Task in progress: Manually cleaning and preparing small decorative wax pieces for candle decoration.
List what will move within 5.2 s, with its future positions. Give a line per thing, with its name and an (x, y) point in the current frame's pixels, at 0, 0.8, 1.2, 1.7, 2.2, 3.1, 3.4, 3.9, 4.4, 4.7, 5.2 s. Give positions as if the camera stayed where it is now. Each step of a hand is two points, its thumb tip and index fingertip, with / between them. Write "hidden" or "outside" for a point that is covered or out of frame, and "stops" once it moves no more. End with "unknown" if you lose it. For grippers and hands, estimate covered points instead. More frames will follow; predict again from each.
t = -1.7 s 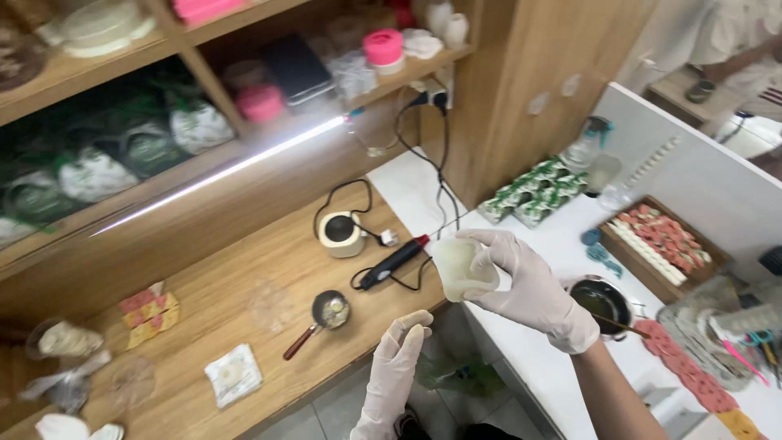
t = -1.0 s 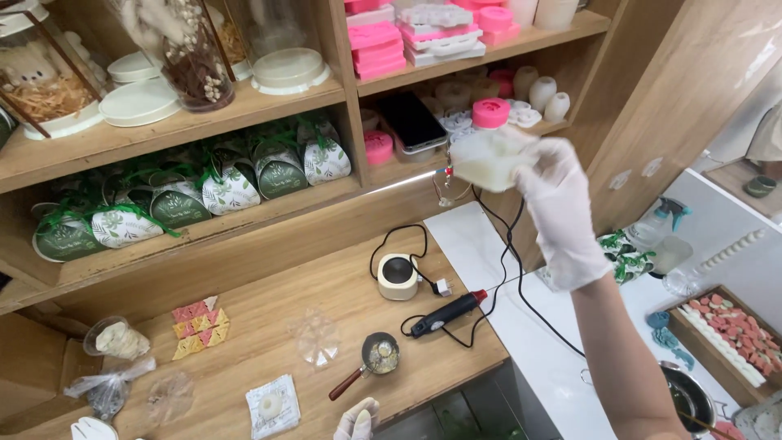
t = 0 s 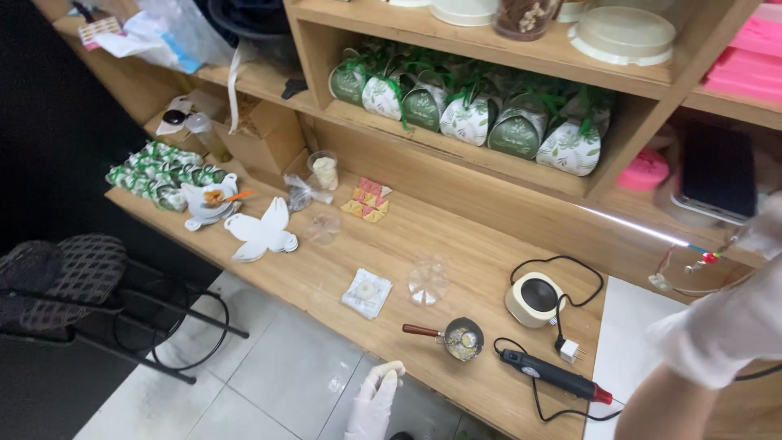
small clear plastic mold: hidden hidden hidden hidden hidden hidden hidden hidden (312, 220) (290, 228) (363, 290)
left hand: (393, 375)/(399, 367) (401, 360)/(408, 356) (335, 308)/(346, 308) (296, 262)/(309, 264) (290, 244)/(303, 256) (317, 232)/(333, 240) (312, 233)/(331, 244) (309, 231)/(313, 220) (313, 230)/(312, 227) (287, 225)/(289, 223) (362, 287)/(372, 285)

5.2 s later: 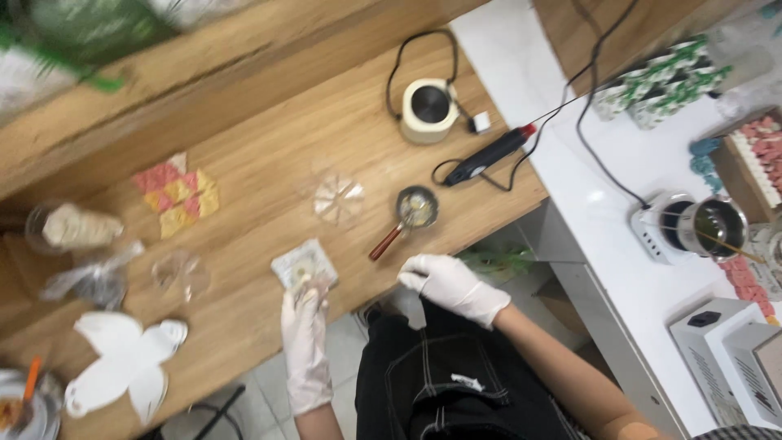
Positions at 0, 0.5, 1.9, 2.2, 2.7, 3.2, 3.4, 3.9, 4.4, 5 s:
small clear plastic mold: (313, 293) (470, 222) (539, 213) (611, 195) (587, 194) (462, 209) (425, 206) (388, 185) (387, 189) (377, 185)
thin pink scraping tool: hidden outside outside outside outside (558, 166) (480, 170) (408, 163) (412, 160) (398, 172)
left hand: (311, 294)/(306, 280) (469, 206)/(468, 199) (533, 189)/(532, 183) (598, 172)/(592, 162) (576, 169)/(563, 158) (446, 194)/(446, 183) (413, 193)/(415, 182) (383, 184)/(384, 167) (380, 183)/(380, 169) (361, 180)/(365, 165)
right hand: (404, 277)/(407, 273) (551, 214)/(542, 217) (769, 182)/(767, 175) (709, 164)/(704, 158) (720, 160)/(722, 162) (526, 187)/(525, 180) (460, 185)/(458, 180) (402, 178)/(413, 186) (403, 174)/(410, 177) (395, 179)/(403, 181)

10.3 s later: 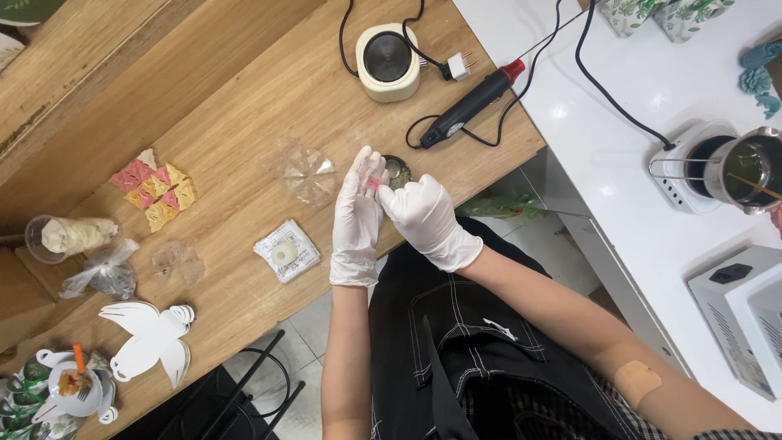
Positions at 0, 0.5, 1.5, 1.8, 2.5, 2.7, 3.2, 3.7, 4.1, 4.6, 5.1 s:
small clear plastic mold: (373, 176) (368, 180) (380, 167) (383, 168) (382, 169) (378, 172) (380, 172) (371, 172) (366, 177) (377, 186) (387, 185)
thin pink scraping tool: (374, 182) (373, 186) hidden hidden hidden (403, 186) (406, 183) (415, 182) (399, 180) (385, 189) (391, 185)
left hand: (350, 172)/(367, 150) (350, 176)/(367, 155) (366, 157)/(385, 148) (375, 155)/(390, 149) (371, 158)/(385, 151) (363, 158)/(382, 153) (366, 157)/(385, 156) (356, 159)/(376, 153) (344, 165)/(361, 148) (352, 168)/(374, 155) (367, 168)/(388, 166)
right hand: (388, 194)/(390, 195) (386, 193)/(389, 192) (389, 175)/(396, 178) (389, 176)/(394, 178) (410, 188)/(401, 184) (416, 189)/(404, 182) (430, 187)/(408, 175) (441, 187)/(418, 175) (413, 187)/(407, 178) (399, 194)/(399, 189) (408, 190)/(404, 181)

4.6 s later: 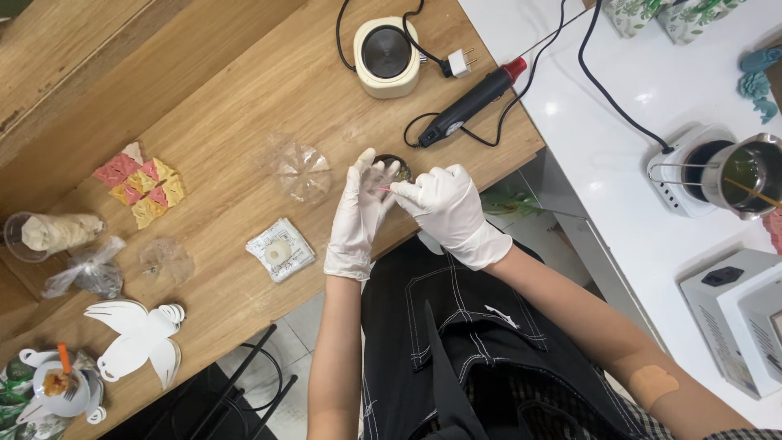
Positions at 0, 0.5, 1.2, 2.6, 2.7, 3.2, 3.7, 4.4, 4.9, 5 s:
thin pink scraping tool: (386, 189) (392, 186) (401, 174) (403, 182) (401, 184) (404, 191) (401, 201) (390, 198) stops
left hand: (351, 167)/(373, 153) (366, 167)/(388, 165) (361, 167)/(384, 152) (378, 184)/(389, 170) (379, 186)/(391, 172) (373, 186)/(387, 175) (368, 182)/(384, 169) (358, 184)/(376, 174) (360, 176)/(383, 182) (355, 175)/(381, 181)
right hand: (400, 194)/(400, 189) (410, 191)/(406, 181) (405, 182)/(416, 186) (413, 193)/(423, 210) (410, 195)/(421, 212) (412, 197)/(425, 215) (416, 208)/(423, 211) (410, 209)/(415, 215) (404, 199)/(418, 210) (398, 200)/(416, 210)

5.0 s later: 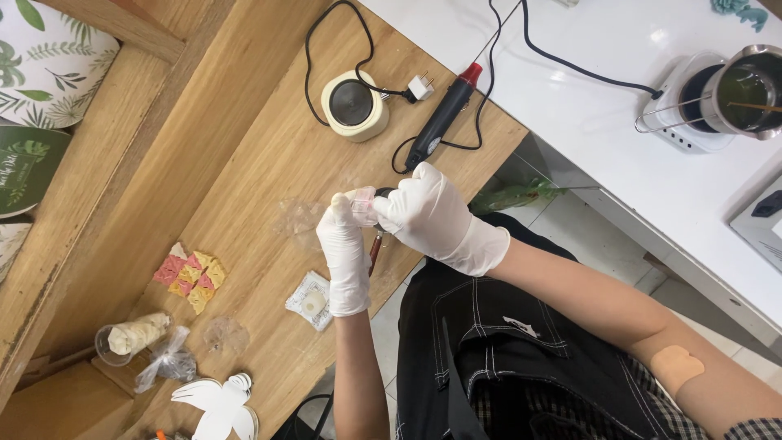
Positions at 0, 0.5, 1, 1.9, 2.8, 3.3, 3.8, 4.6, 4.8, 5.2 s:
small clear plastic mold: (362, 207) (368, 201) (377, 196) (369, 190) (353, 190) (355, 191) (360, 185) (362, 195) (360, 192) (373, 202)
thin pink scraping tool: (368, 204) (374, 203) (391, 200) (380, 192) (358, 205) (354, 202) (374, 198) (370, 210) (372, 205) (405, 192)
left hand: (337, 195)/(369, 194) (348, 185)/(369, 192) (356, 180)/(381, 184) (342, 178)/(373, 177) (315, 178)/(364, 179) (333, 184)/(366, 182) (330, 174)/(370, 176) (332, 185)/(373, 188) (329, 179)/(370, 183) (348, 186)/(381, 194)
right hand: (377, 207)/(394, 212) (375, 210)/(385, 204) (393, 200)/(401, 198) (391, 193)/(396, 192) (382, 207)/(377, 206) (379, 206)/(377, 205) (385, 202)/(390, 201) (384, 222)/(380, 216) (392, 210)/(383, 204) (419, 193)/(412, 186)

